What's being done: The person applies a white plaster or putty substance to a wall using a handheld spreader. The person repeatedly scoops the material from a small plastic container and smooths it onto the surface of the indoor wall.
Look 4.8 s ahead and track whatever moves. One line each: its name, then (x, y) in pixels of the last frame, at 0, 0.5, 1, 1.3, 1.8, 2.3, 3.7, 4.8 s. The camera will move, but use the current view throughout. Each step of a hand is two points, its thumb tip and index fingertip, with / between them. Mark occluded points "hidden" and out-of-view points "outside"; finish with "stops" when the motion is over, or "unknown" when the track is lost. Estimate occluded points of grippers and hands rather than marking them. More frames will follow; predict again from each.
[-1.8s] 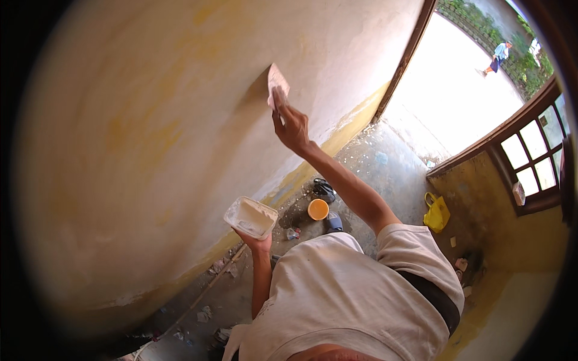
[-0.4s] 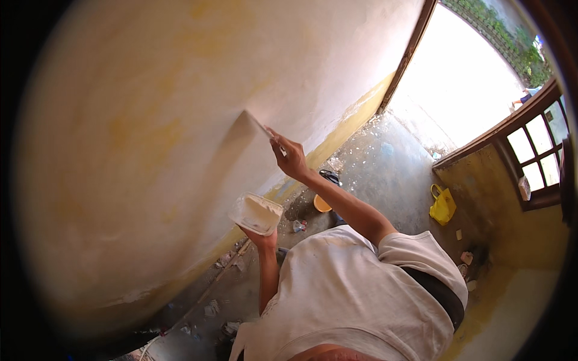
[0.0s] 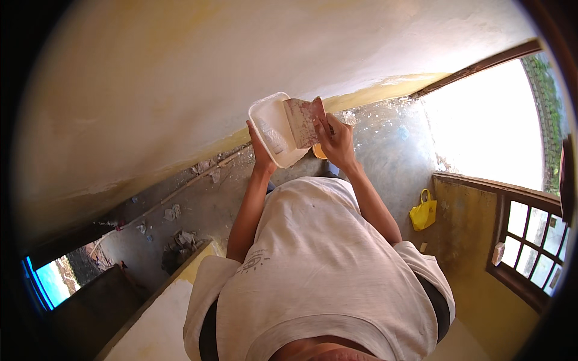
clear plastic putty container: (276, 131) (280, 130) (300, 123) (324, 117) (284, 141) (270, 149) (266, 146) (268, 141)
pink putty spreader: (305, 121) (292, 127) (328, 116) (367, 107) (332, 67) (369, 71) (349, 69) (386, 75)
left hand: (247, 122)/(272, 109) (251, 122)/(282, 112) (281, 110)/(314, 104) (307, 107)/(324, 103) (267, 136)/(279, 128) (254, 146)/(267, 139) (250, 145)/(264, 136) (250, 140)/(265, 128)
right hand: (317, 123)/(325, 131) (304, 129)/(312, 132) (339, 122)/(337, 116) (373, 118)/(368, 113) (324, 75)/(331, 68) (365, 78)/(363, 79) (342, 74)/(342, 71) (384, 82)/(382, 81)

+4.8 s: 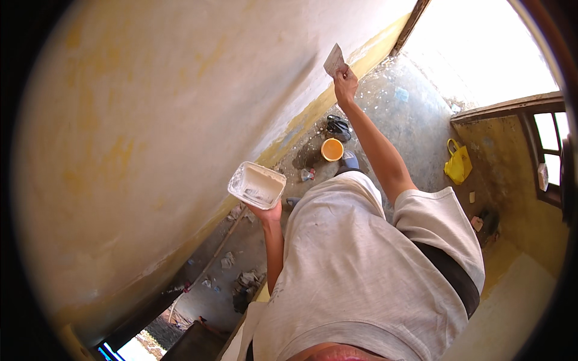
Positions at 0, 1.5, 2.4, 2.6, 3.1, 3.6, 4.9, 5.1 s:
clear plastic putty container: (256, 186) (277, 149) (265, 154) (264, 155) (259, 162) stops
pink putty spreader: (335, 61) (301, 133) (317, 68) (332, 37) (306, 56) (286, 61) (316, 27) (312, 0)
left hand: (240, 192)/(249, 176) (265, 148)/(280, 129) (246, 156)/(258, 143) (246, 156)/(258, 144) (243, 164)/(253, 151) stops
right hand: (337, 69)/(335, 69) (315, 135)/(312, 131) (324, 79)/(323, 73) (339, 44)/(338, 42) (310, 64)/(310, 61) (298, 72)/(296, 68) (324, 35)/(322, 32) (315, 9)/(315, 5)

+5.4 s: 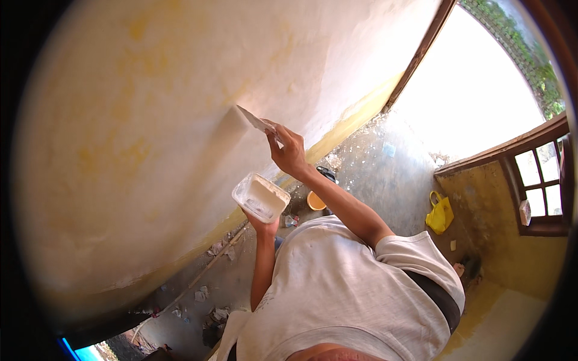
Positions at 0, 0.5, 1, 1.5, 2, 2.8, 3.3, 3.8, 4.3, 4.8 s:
pink putty spreader: (256, 122) (277, 71) (332, 39) (342, 7) (365, 28) (308, 2) outside outside outside (301, 5)
right hand: (271, 131)/(268, 117) (277, 97)/(277, 74) (327, 53)/(330, 44) (333, 25)/(339, 13) (369, 41)/(368, 35) (302, 26)/(305, 7) (354, 8)/outside outside outside (321, 17)/(320, 13)

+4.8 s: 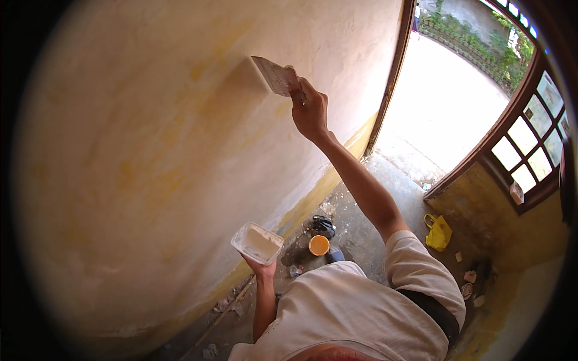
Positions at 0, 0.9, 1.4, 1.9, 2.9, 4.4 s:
clear plastic putty container: (257, 244) (257, 245) (260, 240) (279, 237) (315, 213) hidden
pink putty spreader: (276, 77) (340, 40) (256, 205) (279, 228) (326, 204) (335, 68)
left hand: (241, 245)/(250, 233) (240, 247)/(250, 234) (236, 248)/(247, 233) (252, 241)/(270, 224) (303, 210)/(314, 197) unknown
right hand: (292, 84)/(290, 81) (341, 47)/(339, 47) (269, 201)/(275, 201) (284, 224)/(293, 225) (334, 200)/(339, 201) (346, 77)/(343, 69)

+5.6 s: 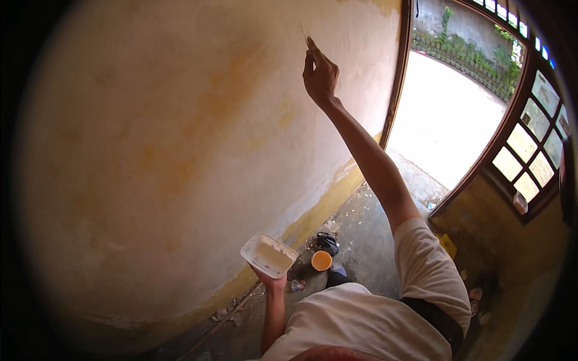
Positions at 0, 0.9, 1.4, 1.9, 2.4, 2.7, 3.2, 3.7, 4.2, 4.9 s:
clear plastic putty container: (269, 255) (281, 262) (283, 266) (275, 261) (279, 236) (273, 242) (270, 246) (267, 250) stops
pink putty spreader: (306, 38) (283, 258) (287, 260) (293, 242) (308, 130) outside (340, 19) (301, 23) (306, 46) (285, 40)
left hand: (251, 257)/(261, 244) (254, 264)/(273, 247) (257, 266)/(280, 249) (265, 258)/(274, 242) (257, 238)/(269, 226) (254, 242)/(265, 229) (252, 245)/(263, 234) (249, 249)/(260, 237) stops
right hand: (308, 54)/(307, 39) (288, 250)/(293, 250) (290, 252)/(297, 252) (303, 236)/(301, 239) (317, 134)/(315, 132) (316, 20)/(317, 7) (339, 26)/(339, 25) (306, 39)/(304, 29) (312, 55)/(310, 51) (293, 51)/(290, 40)

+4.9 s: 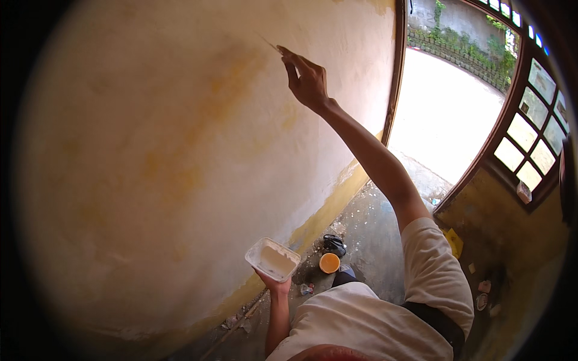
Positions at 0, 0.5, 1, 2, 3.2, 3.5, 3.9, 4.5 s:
clear plastic putty container: (272, 260) (274, 261) (283, 266) (288, 273) (280, 232) (278, 239) (279, 242) (275, 248)
pink putty spreader: (275, 48) (241, 135) (285, 261) (297, 262) (299, 20) (241, 101) (316, 27) (332, 32)
left hand: (253, 262)/(264, 248) (253, 263)/(264, 250) (255, 270)/(274, 252) (264, 272)/(284, 255) (256, 243)/(267, 222) (254, 248)/(265, 229) (259, 249)/(271, 231) (255, 252)/(265, 237)
right hand: (284, 58)/(280, 47) (260, 139)/(260, 135) (290, 254)/(298, 253) (302, 257)/(308, 259) (300, 35)/(301, 28) (252, 114)/(248, 99) (310, 30)/(314, 30) (329, 43)/(330, 38)

